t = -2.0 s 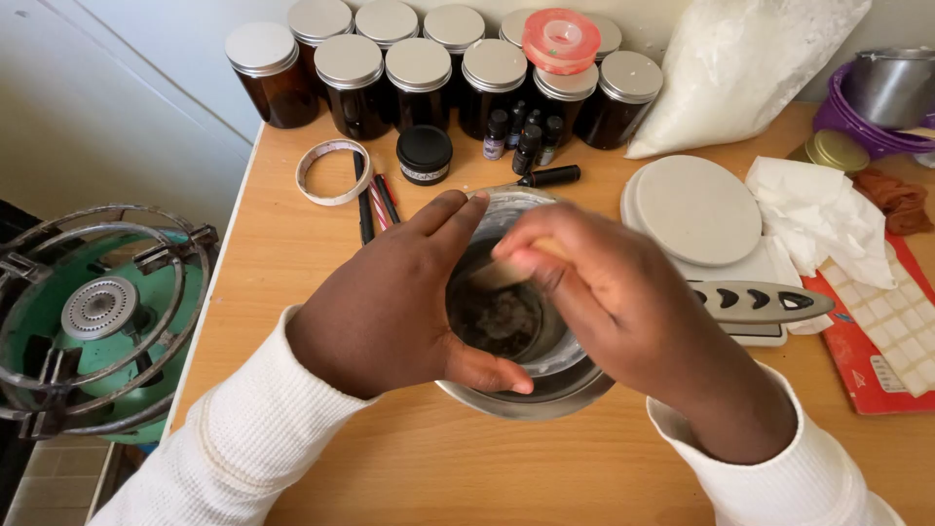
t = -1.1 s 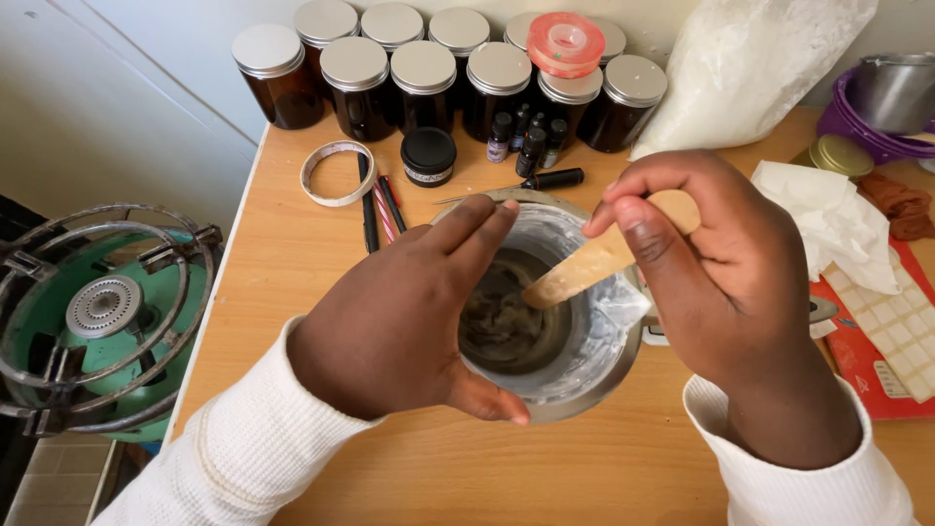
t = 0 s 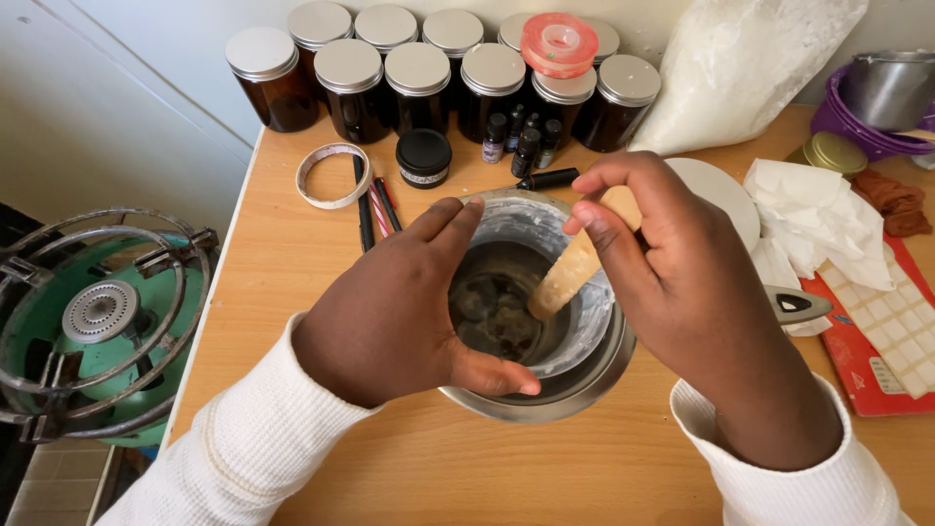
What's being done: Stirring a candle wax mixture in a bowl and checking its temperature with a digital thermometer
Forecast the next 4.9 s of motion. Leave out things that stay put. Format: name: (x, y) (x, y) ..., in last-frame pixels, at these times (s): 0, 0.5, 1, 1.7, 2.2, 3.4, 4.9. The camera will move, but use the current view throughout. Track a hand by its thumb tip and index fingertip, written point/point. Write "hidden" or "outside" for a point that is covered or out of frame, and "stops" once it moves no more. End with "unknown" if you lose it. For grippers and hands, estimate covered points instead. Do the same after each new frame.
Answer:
flat wooden stirring stick: (581, 256) (572, 277) (574, 270) (611, 254) (670, 219) (547, 288) (560, 273)
left hand: (528, 398)/(477, 200) (531, 393)/(470, 200) (533, 390)/(471, 201) (533, 393)/(462, 180) (533, 396)/(471, 188) stops
right hand: (588, 208)/(579, 197) (573, 225)/(563, 206) (589, 218)/(570, 184) (636, 190)/(628, 157) (747, 159)/(768, 123) (551, 256)/(537, 246) (573, 225)/(559, 213)

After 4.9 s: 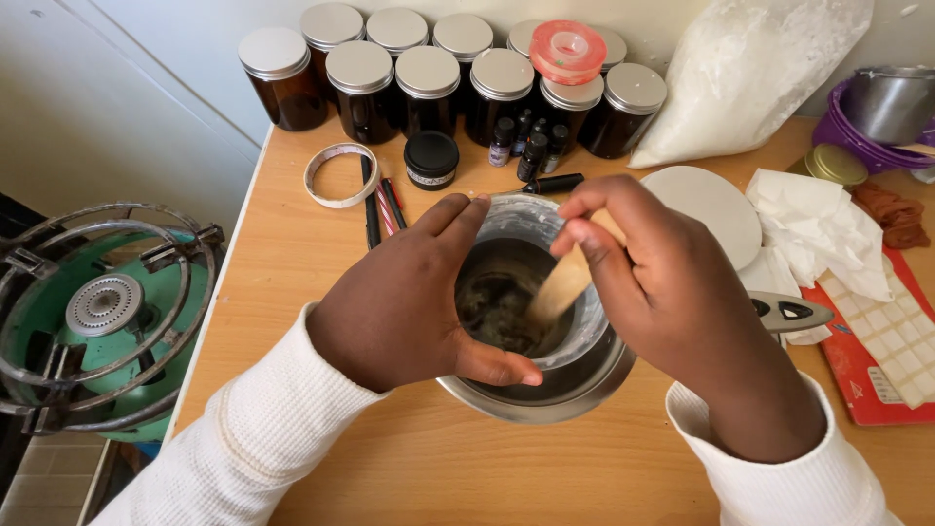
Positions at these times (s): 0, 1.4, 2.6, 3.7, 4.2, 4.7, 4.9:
flat wooden stirring stick: (570, 275) (567, 288) (502, 285) (558, 304) (561, 295) (567, 289) (509, 276)
right hand: (584, 228)/(570, 215) (580, 243)/(567, 247) (535, 283)/(504, 282) (563, 264)/(547, 275) (572, 258)/(557, 260) (580, 251)/(564, 258) (557, 274)/(516, 267)

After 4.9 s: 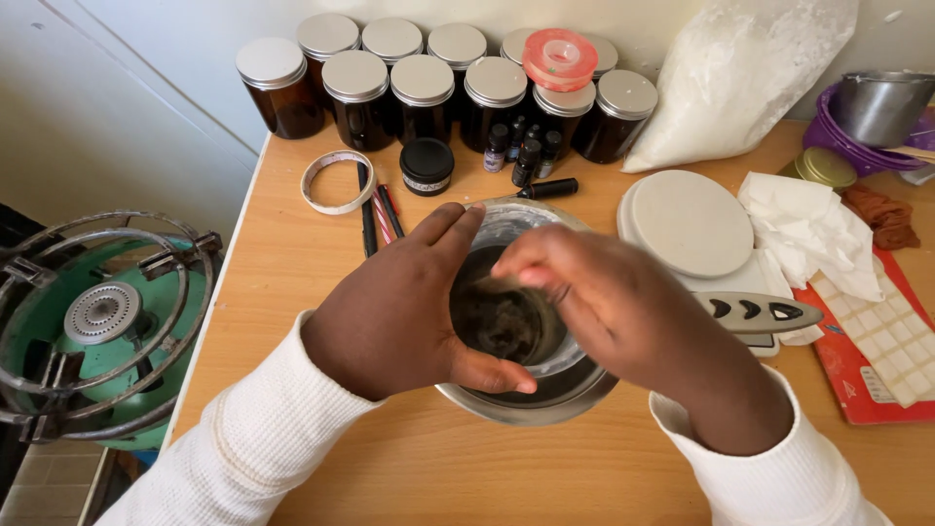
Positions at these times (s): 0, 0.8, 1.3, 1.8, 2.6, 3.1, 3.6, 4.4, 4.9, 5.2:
flat wooden stirring stick: (501, 281) (555, 274) (555, 271) (551, 273) (554, 310) (558, 286) (545, 276) (549, 291) (554, 292) (514, 293)
right hand: (548, 278)/(508, 271) (565, 244)/(551, 246) (576, 243)/(553, 242) (579, 256)/(548, 249) (563, 268)/(542, 286) (567, 253)/(557, 262) (575, 262)/(543, 252) (569, 253)/(544, 267) (573, 258)/(548, 270) (539, 280)/(509, 282)

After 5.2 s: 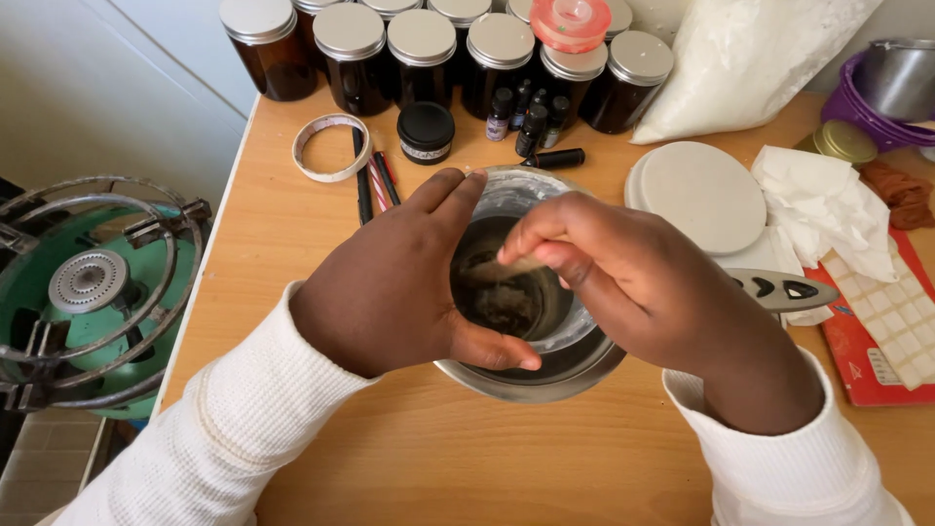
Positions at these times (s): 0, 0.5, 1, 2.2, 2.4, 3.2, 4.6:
flat wooden stirring stick: (519, 263) (557, 253) (557, 238) (565, 241) (529, 244) (528, 237) (594, 216)
right hand: (547, 250)/(514, 252) (572, 220)/(554, 215) (556, 228)/(543, 197) (576, 195)/(566, 183) (549, 221)/(533, 214) (560, 221)/(533, 209) outside/(798, 78)

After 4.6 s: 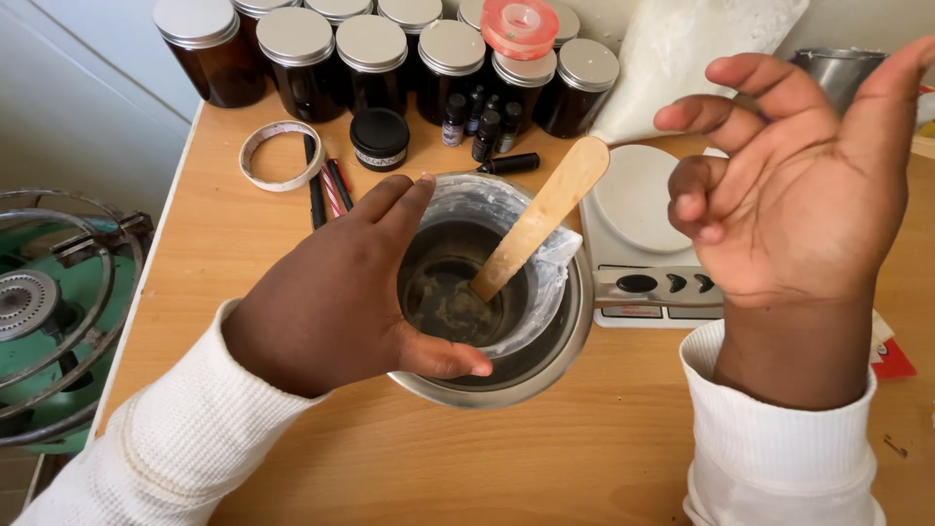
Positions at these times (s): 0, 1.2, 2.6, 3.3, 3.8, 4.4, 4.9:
flat wooden stirring stick: (542, 218) (532, 233) (603, 165) (716, 152) (711, 145) (670, 162) (647, 171)
right hand: (934, 58)/(717, 84) (535, 189)/(531, 170) (659, 120)/(674, 119) (812, 102)/(773, 61) (810, 102)/(778, 82) (733, 132)/(725, 103) (698, 142)/(686, 117)

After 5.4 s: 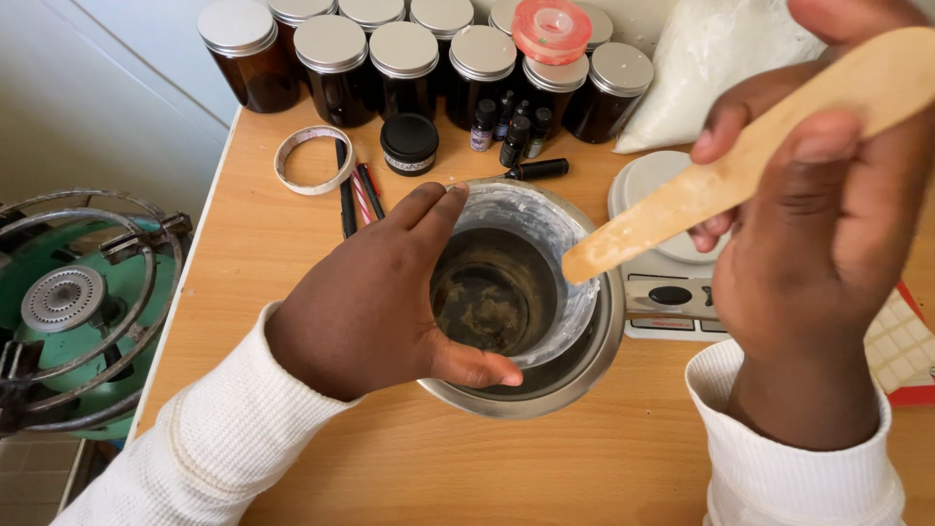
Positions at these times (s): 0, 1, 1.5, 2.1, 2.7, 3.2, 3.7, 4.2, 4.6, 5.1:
flat wooden stirring stick: (738, 168) (662, 196) (642, 196) (648, 201) (661, 206) (621, 203) (613, 222) (611, 224) (592, 225) (599, 219)
right hand: (835, 118)/(800, 21) (685, 185)/(665, 147) (672, 196)/(639, 158) (672, 202)/(644, 169) (688, 209)/(658, 175) (646, 192)/(610, 158) (622, 233)/(581, 200) (647, 234)/(624, 233) (611, 239)/(559, 209) (611, 231)/(571, 204)

